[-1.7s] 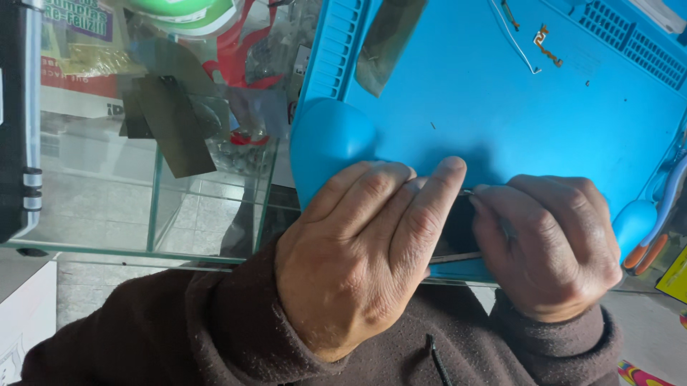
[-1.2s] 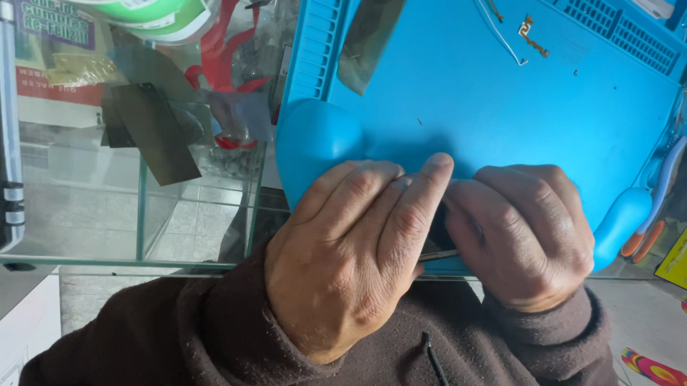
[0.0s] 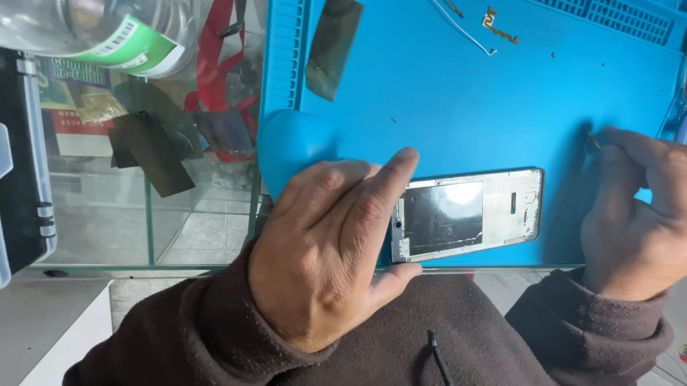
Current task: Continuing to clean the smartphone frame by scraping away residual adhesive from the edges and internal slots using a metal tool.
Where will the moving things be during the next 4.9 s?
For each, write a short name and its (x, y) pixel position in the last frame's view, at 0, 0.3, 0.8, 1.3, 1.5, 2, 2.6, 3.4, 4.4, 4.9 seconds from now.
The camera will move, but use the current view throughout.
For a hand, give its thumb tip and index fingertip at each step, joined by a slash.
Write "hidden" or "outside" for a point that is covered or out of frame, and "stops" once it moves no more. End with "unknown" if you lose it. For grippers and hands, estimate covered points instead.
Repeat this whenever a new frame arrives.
smartphone frame: (467, 214) (474, 227) (486, 224) (471, 226) (468, 227) (471, 221) (476, 217) (486, 222) (482, 216) (492, 216)
blue and clear toothbrush: (683, 127) outside outside (542, 214) (486, 210) (485, 206) (543, 219) (638, 236) (613, 220) (606, 248)
small metal scraping bit: (593, 139) (601, 124) stops
left hand: (422, 274)/(407, 160) (421, 271)/(412, 166) (418, 274)/(424, 164) (414, 275)/(409, 161) (413, 278)/(409, 159) (415, 274)/(408, 159) (413, 271)/(410, 158) (432, 297)/(453, 167) (468, 264)/(500, 179) (467, 264)/(501, 180)
right hand: (618, 150)/(610, 141) (561, 94)/(567, 87) outside (535, 201)/(515, 194) (498, 197)/(481, 190) (522, 197)/(500, 192) (563, 207)/(550, 203) (626, 223)/(631, 219) (620, 216)/(604, 207) (615, 244)/(592, 235)

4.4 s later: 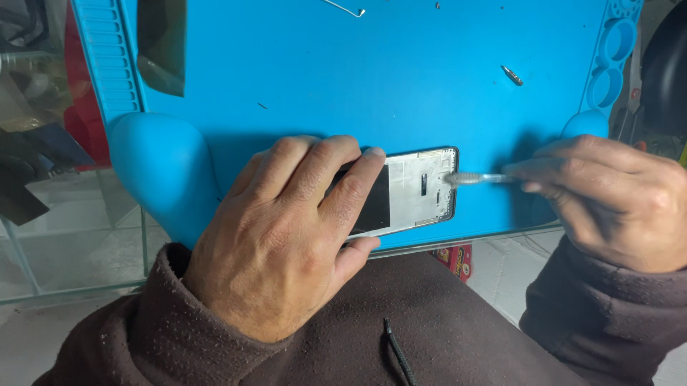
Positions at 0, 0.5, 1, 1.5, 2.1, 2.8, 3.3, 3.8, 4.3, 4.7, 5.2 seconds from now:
smartphone frame: (374, 194) (384, 193) (385, 195) (384, 193) (382, 194) (380, 195) (383, 192) (379, 194) (379, 196) (367, 199) (349, 200)
blue and clear toothbrush: (517, 179) (514, 210) (509, 230) (503, 227) (489, 236) (487, 251) (486, 227) (497, 224) (478, 233) (532, 228) (413, 237)
left hand: (374, 247)/(377, 153) (375, 246)/(378, 154) (380, 247)/(381, 156) (382, 245)/(381, 156) (379, 246)/(378, 156) (375, 249)/(373, 154) (369, 253)/(371, 154) (370, 223)/(371, 156) (374, 245)/(373, 157) (345, 279)/(322, 158) (307, 252)/(286, 168)
right hand: (537, 172)/(518, 166) (534, 203)/(509, 197) (534, 213)/(513, 216) (509, 232)/(492, 228) (500, 229)/(483, 229) (516, 243)/(493, 234) (499, 222)/(481, 215) (508, 217)/(490, 212) (516, 227)/(489, 218) (534, 223)/(525, 206) (456, 244)/(409, 236)

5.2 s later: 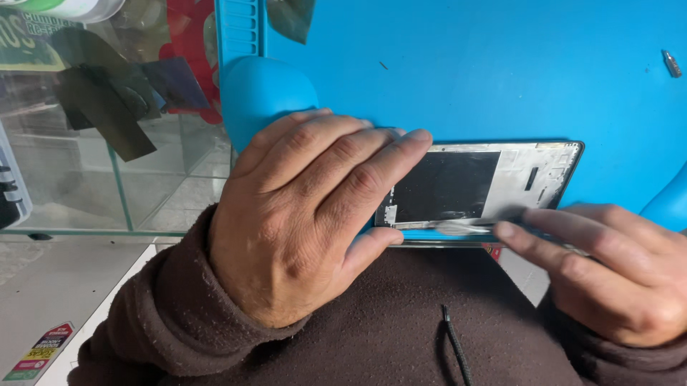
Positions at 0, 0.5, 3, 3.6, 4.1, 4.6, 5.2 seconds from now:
smartphone frame: (478, 184) (471, 190) (496, 192) (465, 186) (515, 206) (591, 252) (636, 154)
blue and clear toothbrush: (515, 233) (541, 229) (648, 165) (648, 165) (679, 183) outside outside
small metal scraping bit: (671, 63) (671, 63) hidden (486, 247) (635, 198) outside outside
left hand: (404, 233)/(421, 139) (404, 234)/(418, 144) (405, 228)/(430, 138) (368, 164)/(424, 131) (432, 259)/(482, 146) (563, 210)/(661, 178) (638, 170)/(656, 185)
right hand: (570, 248)/(510, 230) (574, 255)/(524, 229) (665, 74)/(667, 68) (509, 221)/(500, 236) (666, 183)/(656, 201) outside outside

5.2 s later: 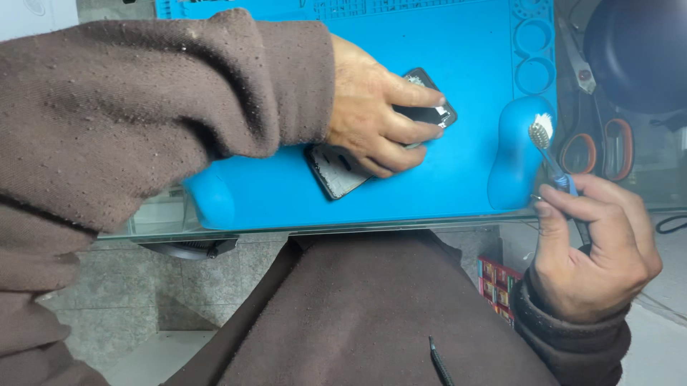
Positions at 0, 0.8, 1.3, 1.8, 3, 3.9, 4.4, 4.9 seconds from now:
smartphone frame: (381, 134) (348, 136) (319, 121) (321, 120) (335, 144) stops
blue and clear toothbrush: (562, 182) (466, 76) stops
small metal scraping bit: (538, 198) (478, 173) (446, 159) (440, 155) (439, 153) (426, 155) (416, 156) (418, 154)
left hand: (392, 144)/(412, 151) (356, 181)/(329, 94) (319, 153)/(300, 110) (326, 142)/(298, 112) (294, 179)/(260, 146) (303, 178)/(264, 133) (310, 179)/(272, 124) (317, 173)/(277, 110)
right hand: (541, 188)/(551, 193) (465, 91)/(466, 97) (451, 156)/(455, 157) (450, 150)/(449, 152) (439, 141)/(447, 143) (431, 144)/(434, 145) (424, 151)/(424, 149) (430, 142)/(426, 148)

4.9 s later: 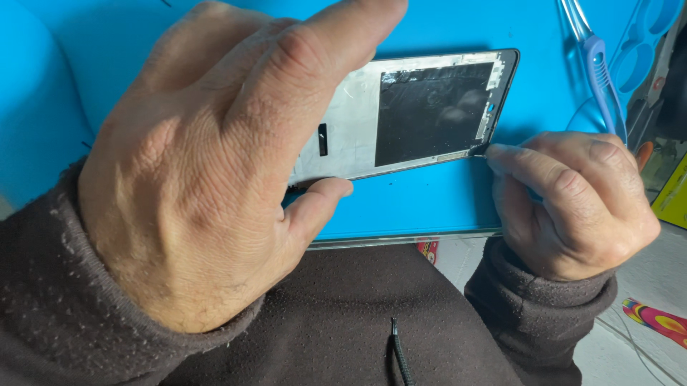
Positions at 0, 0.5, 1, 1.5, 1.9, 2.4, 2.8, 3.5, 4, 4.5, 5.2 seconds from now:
small metal scraping bit: (481, 155) (481, 155) (485, 156) (486, 156) (500, 162) (482, 154) (484, 154) (482, 156) (482, 154) (478, 156) (473, 156)
left hand: (320, 158)/(287, 19) (330, 171)/(310, 19) (338, 179)/(335, 16) (351, 200)/(377, 27) (355, 194)/(384, 21) (358, 199)/(387, 26) (358, 198)/(387, 25) (356, 191)/(382, 34) (355, 192)/(381, 21) (352, 194)/(385, 12) (345, 194)/(383, 9)
right hand: (511, 146)/(498, 151) (511, 142)/(498, 150) (517, 143)/(500, 149) (516, 145)/(502, 151) (509, 151)/(520, 155) (507, 138)/(501, 148) (510, 136)/(503, 149) (503, 140)/(503, 150) (515, 140)/(497, 148) (512, 144)/(491, 152) (515, 139)/(486, 151)

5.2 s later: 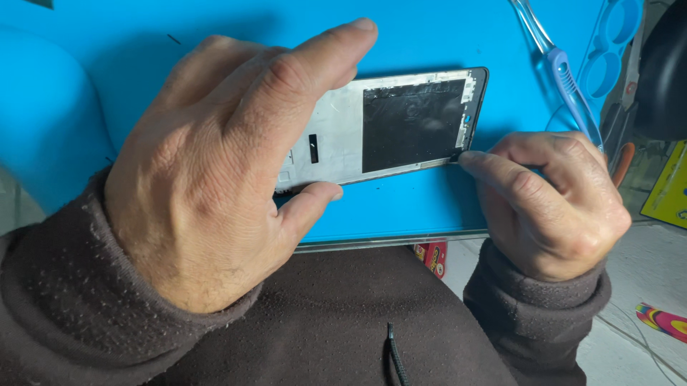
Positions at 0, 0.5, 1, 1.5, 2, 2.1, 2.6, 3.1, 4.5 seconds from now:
small metal scraping bit: (455, 162) (457, 163) (457, 163) (456, 166) (458, 165) (456, 164) (451, 167) (503, 170) (439, 172)
left hand: (341, 199)/(358, 47) (349, 199)/(356, 53) (349, 196)/(357, 56) (347, 195)/(359, 43) (341, 199)/(358, 46) (343, 200)/(353, 46) (341, 199)/(359, 46) (348, 190)/(364, 69) (332, 119)/(370, 54)
right hand: (491, 145)/(467, 157) (491, 146)/(468, 159) (486, 146)/(468, 158) (484, 150)/(468, 160) (488, 151)/(470, 158) (488, 150)/(470, 160) (484, 154)/(461, 160) (521, 163)/(518, 167) (468, 156)/(456, 166)

